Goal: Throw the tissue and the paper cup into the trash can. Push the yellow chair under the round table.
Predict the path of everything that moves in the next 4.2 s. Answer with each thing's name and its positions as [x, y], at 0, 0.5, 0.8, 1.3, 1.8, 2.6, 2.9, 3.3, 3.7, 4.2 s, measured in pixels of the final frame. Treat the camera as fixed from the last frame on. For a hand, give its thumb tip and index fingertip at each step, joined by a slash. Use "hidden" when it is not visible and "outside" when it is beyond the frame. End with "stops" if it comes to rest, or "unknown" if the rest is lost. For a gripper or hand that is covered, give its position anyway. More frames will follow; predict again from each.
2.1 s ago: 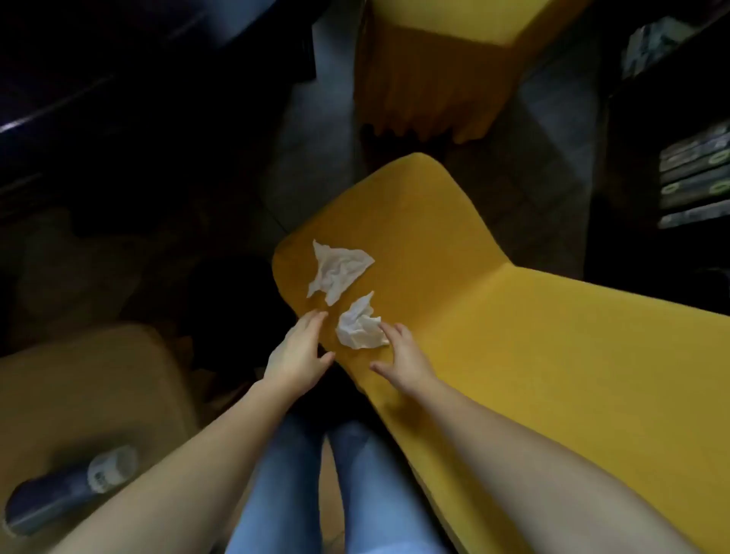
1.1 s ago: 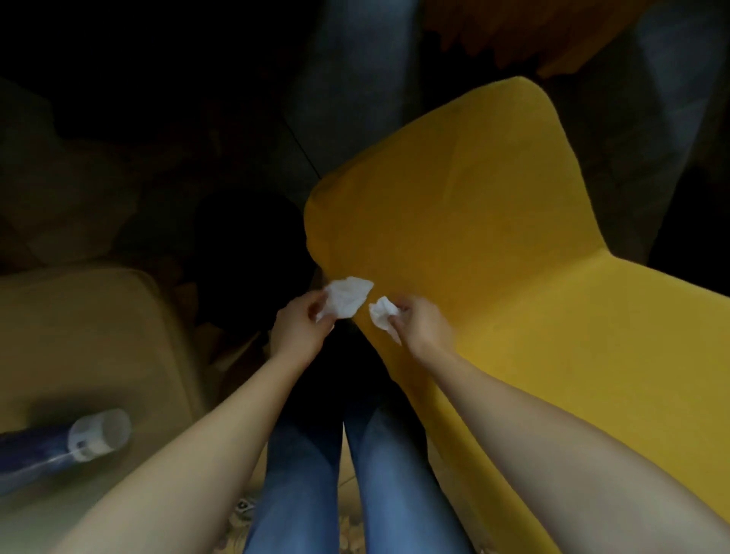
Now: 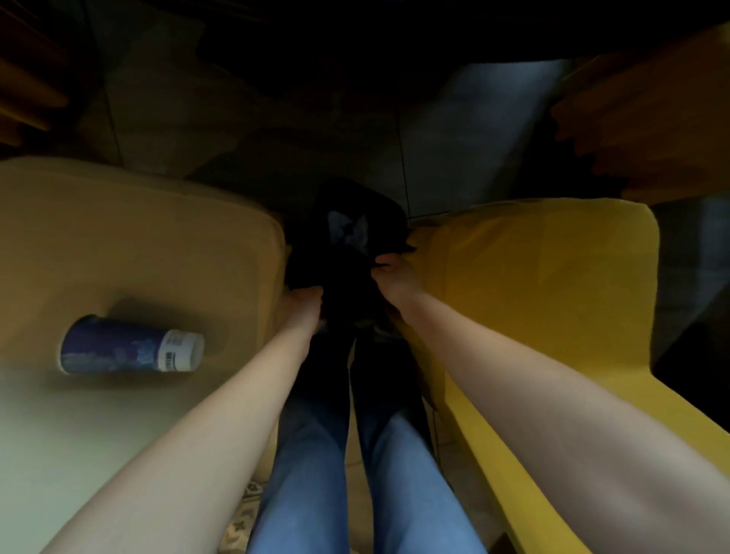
blue and white paper cup: [129, 347] [120, 344] [168, 336] [225, 322] [345, 289] [334, 235] stops
left hand: [319, 288]/[320, 291] [135, 309]/[133, 298] [91, 355]/[57, 345] [120, 363]/[137, 368] [296, 342]/[306, 341] [357, 332]/[320, 297] [400, 377]/[360, 303] [545, 528]/[553, 414] unknown
right hand: [374, 270]/[377, 260] [273, 331]/[269, 335] [219, 363]/[225, 354] [233, 321]/[231, 312] [361, 250]/[354, 243] [391, 301]/[389, 271] [430, 353]/[432, 297] [595, 526]/[623, 410] outside outside

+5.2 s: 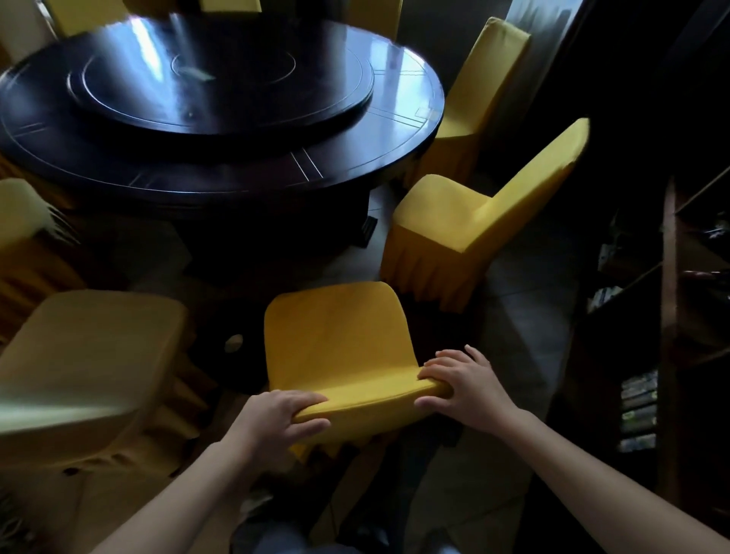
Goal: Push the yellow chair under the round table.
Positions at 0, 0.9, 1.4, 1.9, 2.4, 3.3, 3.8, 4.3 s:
yellow covered chair: [348, 366] [344, 345] [342, 326] [337, 312] [335, 295] [332, 288] [332, 283] [332, 280]
left hand: [328, 420]/[329, 391] [317, 363]/[312, 349] [323, 322]/[312, 320] [319, 294]/[310, 296] [317, 261]/[307, 269] [317, 245]/[306, 258] [315, 237]/[306, 249] [316, 241]/[305, 249]
right hand: [415, 401]/[415, 374] [397, 354]/[406, 337] [394, 317]/[401, 309] [387, 289]/[394, 283] [380, 259]/[389, 256] [375, 244]/[384, 243] [374, 232]/[382, 231] [375, 228]/[383, 228]

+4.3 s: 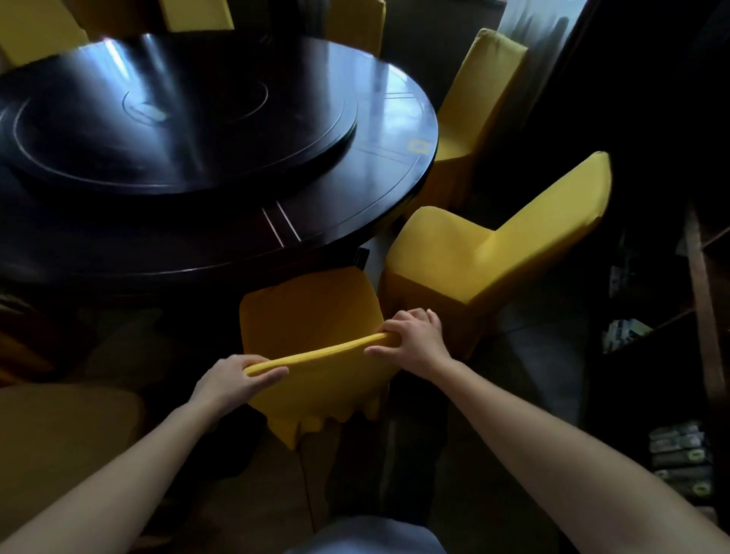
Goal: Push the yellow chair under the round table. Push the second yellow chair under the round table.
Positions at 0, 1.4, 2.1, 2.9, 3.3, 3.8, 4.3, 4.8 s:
yellow covered chair: [319, 348] [359, 322] stops
yellow covered chair: [473, 260] [473, 260] [473, 260] [473, 260] [473, 260] [473, 256] [445, 246] [426, 239]
left hand: [286, 372]/[274, 368] [630, 255]/[611, 225] [644, 165]/[611, 159] [610, 157]/[564, 165] [614, 175]/[568, 195] [628, 176]/[574, 193] [575, 158]/[534, 180] [534, 147]/[502, 170]
right hand: [364, 345]/[375, 333] [627, 275]/[624, 250] [632, 192]/[630, 177] [596, 177]/[580, 165] [610, 177]/[580, 181] [609, 180]/[581, 184] [567, 161]/[541, 168] [531, 151]/[509, 160]

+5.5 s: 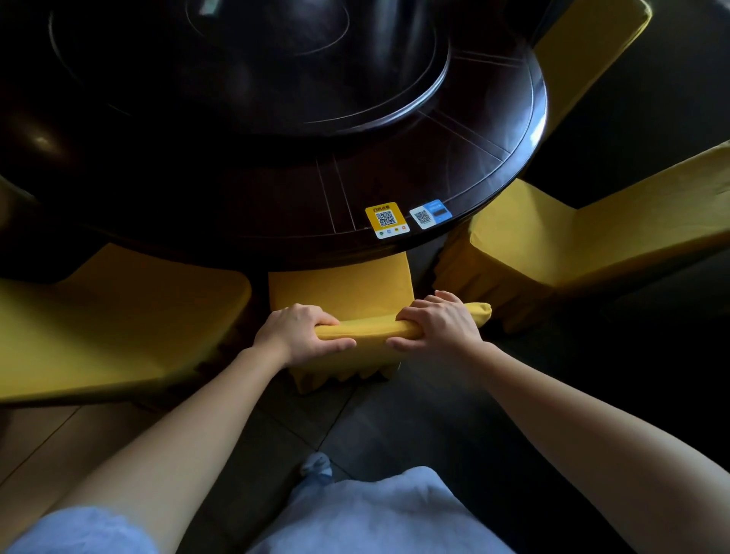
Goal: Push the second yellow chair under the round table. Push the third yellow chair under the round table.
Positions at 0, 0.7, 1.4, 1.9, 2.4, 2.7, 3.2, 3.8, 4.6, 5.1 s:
yellow covered chair: [354, 318] [354, 317] [679, 210] stops
left hand: [355, 337]/[339, 322] [357, 340]/[342, 328] [474, 341]/[471, 292] [640, 357]/[641, 311] outside outside outside outside outside outside/[724, 200]
right hand: [385, 338]/[396, 320] [383, 340]/[401, 319] [485, 355]/[488, 315] [670, 383]/[656, 347] outside outside outside outside outside outside

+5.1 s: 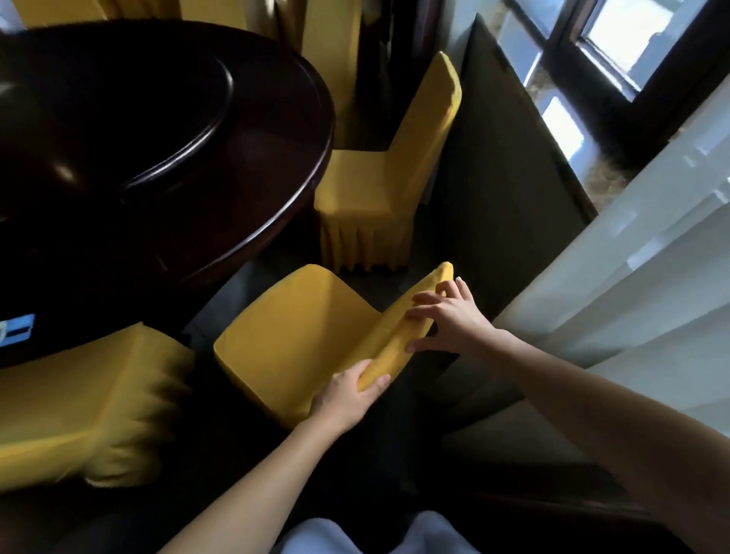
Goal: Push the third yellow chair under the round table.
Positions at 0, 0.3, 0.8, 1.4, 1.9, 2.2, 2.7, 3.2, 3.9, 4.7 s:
yellow covered chair: [348, 343] [338, 342] [326, 337] [310, 331] [304, 331] [303, 336] [284, 330] [280, 317] [286, 324] [278, 292]
left hand: [390, 371]/[371, 359] [389, 369]/[365, 368] [389, 357]/[361, 362] [345, 338]/[316, 349] [321, 336]/[288, 341] [322, 346]/[292, 357] [292, 315]/[265, 332] [271, 284]/[253, 308] [261, 267]/[256, 290] [360, 209]/[352, 194]
right hand: [404, 351]/[403, 312] [413, 346]/[394, 316] [412, 331]/[391, 307] [372, 312]/[362, 290] [350, 313]/[348, 291] [350, 324]/[355, 300] [312, 302]/[320, 280] [291, 271]/[299, 259] [290, 264]/[294, 255] [380, 210]/[387, 184]

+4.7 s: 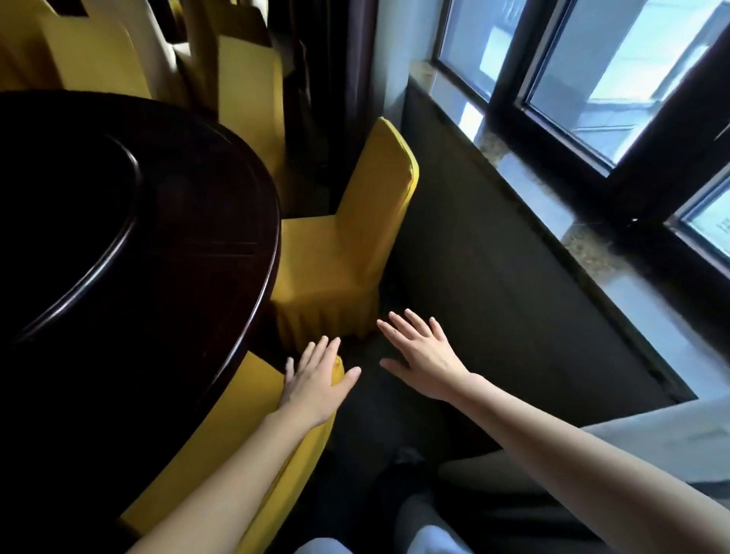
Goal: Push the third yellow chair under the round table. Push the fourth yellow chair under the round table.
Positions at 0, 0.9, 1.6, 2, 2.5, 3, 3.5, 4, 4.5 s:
yellow covered chair: [340, 246] [340, 246] [340, 246] [340, 246] [342, 249] [339, 252] [335, 253] [315, 252] [295, 249]
left hand: [355, 364]/[337, 334] [415, 230]/[393, 215] [407, 162]/[392, 152] [416, 157]/[398, 157] [415, 139]/[397, 158] [408, 150]/[392, 161] [400, 160]/[384, 169] [373, 162]/[359, 171] [347, 153]/[329, 166]
right hand: [381, 358]/[380, 317] [438, 231]/[431, 212] [417, 166]/[413, 150] [414, 150]/[403, 140] [401, 149]/[383, 141] [403, 148]/[383, 145] [398, 157]/[382, 153] [370, 163]/[352, 158] [338, 160]/[319, 155]

